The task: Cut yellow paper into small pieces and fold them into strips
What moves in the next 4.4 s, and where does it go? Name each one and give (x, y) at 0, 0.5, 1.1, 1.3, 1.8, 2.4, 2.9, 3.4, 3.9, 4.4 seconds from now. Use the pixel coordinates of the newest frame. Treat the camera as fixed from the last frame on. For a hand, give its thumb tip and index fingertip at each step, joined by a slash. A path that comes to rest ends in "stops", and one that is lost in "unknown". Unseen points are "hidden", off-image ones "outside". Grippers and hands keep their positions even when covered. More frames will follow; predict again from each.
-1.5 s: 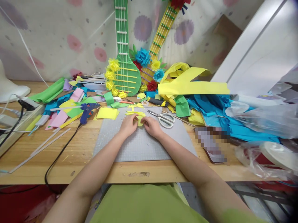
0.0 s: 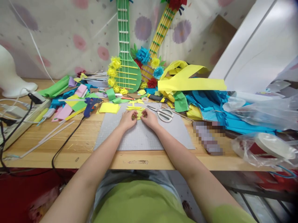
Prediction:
left hand: (135, 119)/(137, 115) (136, 118)/(137, 116) (138, 118)/(138, 118) (138, 119)/(138, 119) (139, 118)/(138, 118) (136, 124)/(137, 118) (132, 121)/(134, 112) (129, 123)/(136, 116) (135, 122)/(136, 119) (136, 122)/(136, 118)
right hand: (142, 117)/(142, 114) (141, 117)/(142, 114) (141, 117)/(141, 114) (145, 117)/(142, 113) (143, 118)/(143, 113) (149, 120)/(144, 115) (146, 119)/(141, 112) (138, 123)/(135, 117) (142, 122)/(139, 112) (140, 122)/(139, 112)

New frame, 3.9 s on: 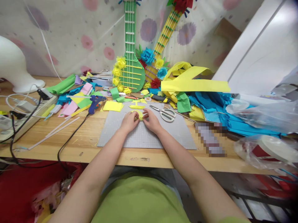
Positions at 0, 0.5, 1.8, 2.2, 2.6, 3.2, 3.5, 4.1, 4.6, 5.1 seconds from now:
left hand: (138, 120)/(139, 117) (139, 120)/(139, 116) (138, 117)/(138, 112) (139, 118)/(139, 118) (137, 119)/(138, 118) (126, 118)/(132, 113) (130, 117)/(133, 115) (136, 119)/(138, 120) (136, 117)/(135, 112) (135, 117)/(135, 112)
right hand: (145, 120)/(142, 110) (143, 121)/(142, 111) (144, 119)/(142, 114) (143, 119)/(142, 114) (144, 119)/(141, 114) (141, 120)/(139, 115) (140, 119)/(137, 116) (145, 120)/(142, 114) (144, 118)/(144, 114) (145, 118)/(144, 113)

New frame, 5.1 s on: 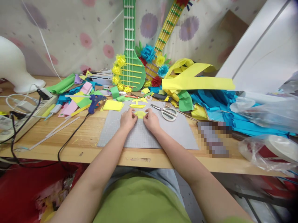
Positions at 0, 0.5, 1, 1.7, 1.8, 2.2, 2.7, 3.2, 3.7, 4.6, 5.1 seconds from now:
left hand: (136, 117)/(135, 111) (136, 117)/(137, 116) (139, 117)/(138, 117) (135, 117)/(132, 110) (135, 116)/(133, 111) (138, 116)/(138, 115) (134, 109)/(133, 111) (131, 112)/(133, 109) (135, 118)/(143, 114) (136, 117)/(140, 115) (136, 117)/(138, 112)
right hand: (146, 118)/(145, 112) (145, 117)/(145, 116) (143, 118)/(144, 116) (148, 118)/(146, 115) (148, 118)/(146, 115) (148, 118)/(146, 114) (149, 111)/(153, 107) (147, 114)/(149, 107) (146, 113)/(146, 108) (146, 116)/(141, 112) (146, 118)/(145, 112)

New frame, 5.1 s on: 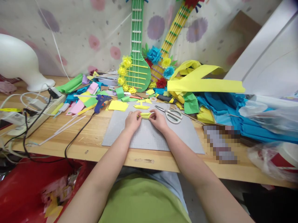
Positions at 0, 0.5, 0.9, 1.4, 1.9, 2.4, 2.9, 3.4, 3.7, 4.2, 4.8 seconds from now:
left hand: (141, 118)/(142, 113) (140, 117)/(141, 114) (141, 116)/(140, 113) (140, 116)/(139, 111) (140, 117)/(141, 117) (142, 117)/(143, 117) (141, 117)/(142, 117) (137, 113)/(139, 111) (143, 114)/(141, 114) (141, 118)/(143, 118) (144, 120)/(144, 116)

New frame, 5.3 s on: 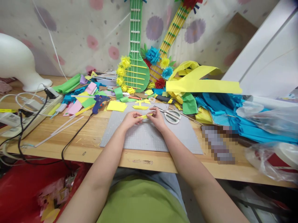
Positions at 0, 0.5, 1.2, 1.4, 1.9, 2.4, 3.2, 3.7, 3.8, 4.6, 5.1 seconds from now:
folded yellow paper piece: (144, 117) (144, 116) (148, 115) (146, 116) (147, 118) (148, 115) (148, 114) (148, 113) (148, 112) (141, 107) (141, 107)
left hand: (145, 118)/(142, 117) (145, 119)/(142, 117) (149, 118)/(144, 115) (149, 118)/(143, 116) (149, 120)/(146, 118) (146, 114)/(142, 119) (143, 115)/(139, 117) (148, 114)/(141, 111) (148, 114)/(141, 111) (132, 101)/(126, 99) (114, 111)/(117, 107)
right hand: (147, 115)/(150, 111) (148, 113)/(152, 110) (145, 115)/(149, 109) (147, 113)/(151, 109) (149, 111)/(150, 110) (151, 110)/(152, 109) (154, 108)/(157, 108) (156, 108)/(159, 107) (156, 108)/(159, 107) (159, 107)/(160, 108) (155, 108)/(157, 110)

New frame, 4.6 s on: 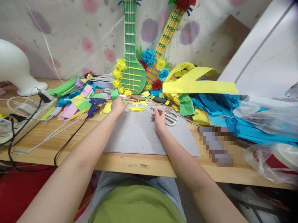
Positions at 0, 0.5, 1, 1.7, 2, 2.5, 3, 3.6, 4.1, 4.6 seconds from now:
flat yellow paper square: (108, 108) (114, 109) (114, 109) (114, 111) (115, 111) (115, 111) (108, 110) (110, 116) (123, 122) (125, 123)
left hand: (129, 103)/(123, 101) (111, 114)/(113, 109) (113, 113)/(115, 109) (114, 111)/(114, 108) (114, 110)/(113, 109) (113, 112)/(114, 107) (113, 114)/(113, 109) (109, 113)/(111, 106) (123, 116)/(123, 111) (130, 119)/(127, 112)
right hand: (156, 109)/(157, 110) (152, 111)/(154, 112) (152, 111)/(154, 112) (152, 114)/(154, 112) (152, 115)/(154, 112) (142, 115)/(142, 114) (121, 111)/(118, 107) (129, 115)/(123, 117) (143, 122)/(136, 119) (146, 121)/(140, 114)

